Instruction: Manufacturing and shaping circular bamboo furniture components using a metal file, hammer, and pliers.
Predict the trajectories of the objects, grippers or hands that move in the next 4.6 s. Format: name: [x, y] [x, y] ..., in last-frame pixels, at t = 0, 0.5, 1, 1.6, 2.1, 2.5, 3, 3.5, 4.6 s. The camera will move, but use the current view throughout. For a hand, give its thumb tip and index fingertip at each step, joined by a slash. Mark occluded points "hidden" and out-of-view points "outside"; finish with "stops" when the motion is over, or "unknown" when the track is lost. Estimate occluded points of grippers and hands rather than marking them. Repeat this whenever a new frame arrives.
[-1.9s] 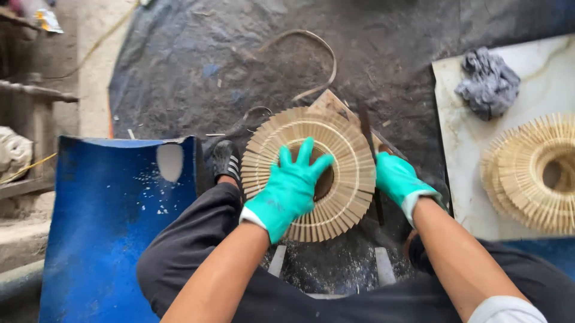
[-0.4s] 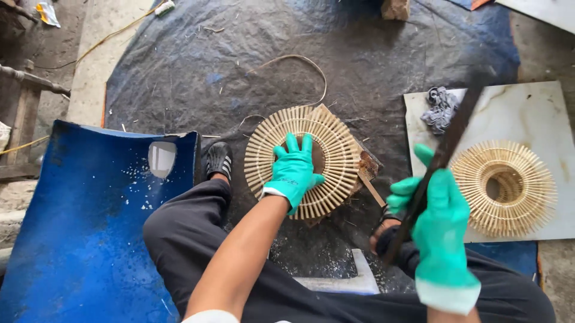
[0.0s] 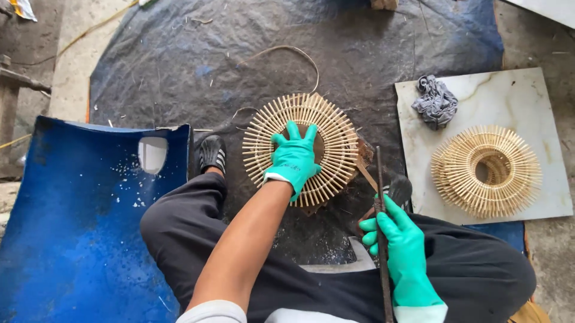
long dark metal file: [383, 235] [375, 239] [376, 233] [376, 231] [373, 232] [375, 233] [375, 231] [376, 240] [358, 249]
left hand: [318, 172]/[315, 127] [314, 169]/[320, 130] [312, 170]/[322, 131] [320, 170]/[324, 131] [316, 172]/[325, 135] [314, 172]/[326, 138] [320, 170]/[325, 136] [320, 172]/[322, 132] [320, 177]/[328, 136]
right hand: [381, 215]/[379, 198] [377, 214]/[367, 210] [377, 207]/[368, 202] [378, 207]/[370, 201] [376, 207]/[368, 202] [379, 206]/[371, 200] [375, 208]/[367, 206] [374, 214]/[368, 208] [355, 167]/[351, 174]

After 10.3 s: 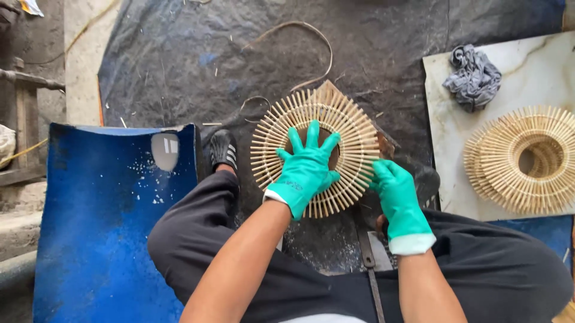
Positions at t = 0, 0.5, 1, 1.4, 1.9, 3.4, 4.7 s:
long dark metal file: [368, 263] [368, 263] [368, 263] [368, 263] [368, 263] [368, 263] [383, 282]
right hand: [378, 164]/[372, 162] [377, 163]/[371, 161] [372, 165]/[367, 167] [372, 161]/[368, 163] [375, 161]/[369, 163] [375, 158]/[369, 162] [364, 222]/[369, 198]

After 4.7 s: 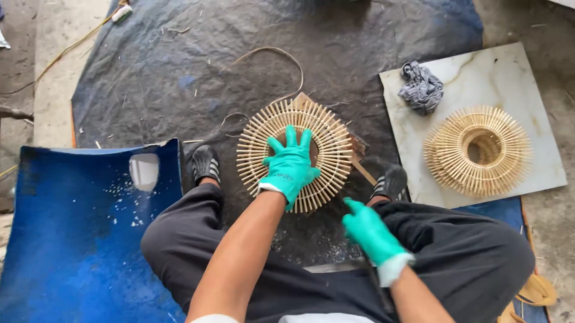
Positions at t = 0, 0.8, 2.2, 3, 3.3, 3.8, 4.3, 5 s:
long dark metal file: [371, 262] [379, 227] [383, 225] [379, 223] [380, 228] stops
right hand: [347, 216]/[349, 195] [372, 194]/[369, 179] [376, 190]/[372, 179] [376, 192]/[370, 185] [375, 193]/[369, 185] [375, 191]/[369, 181] [371, 194]/[367, 183] [376, 191]/[370, 183]

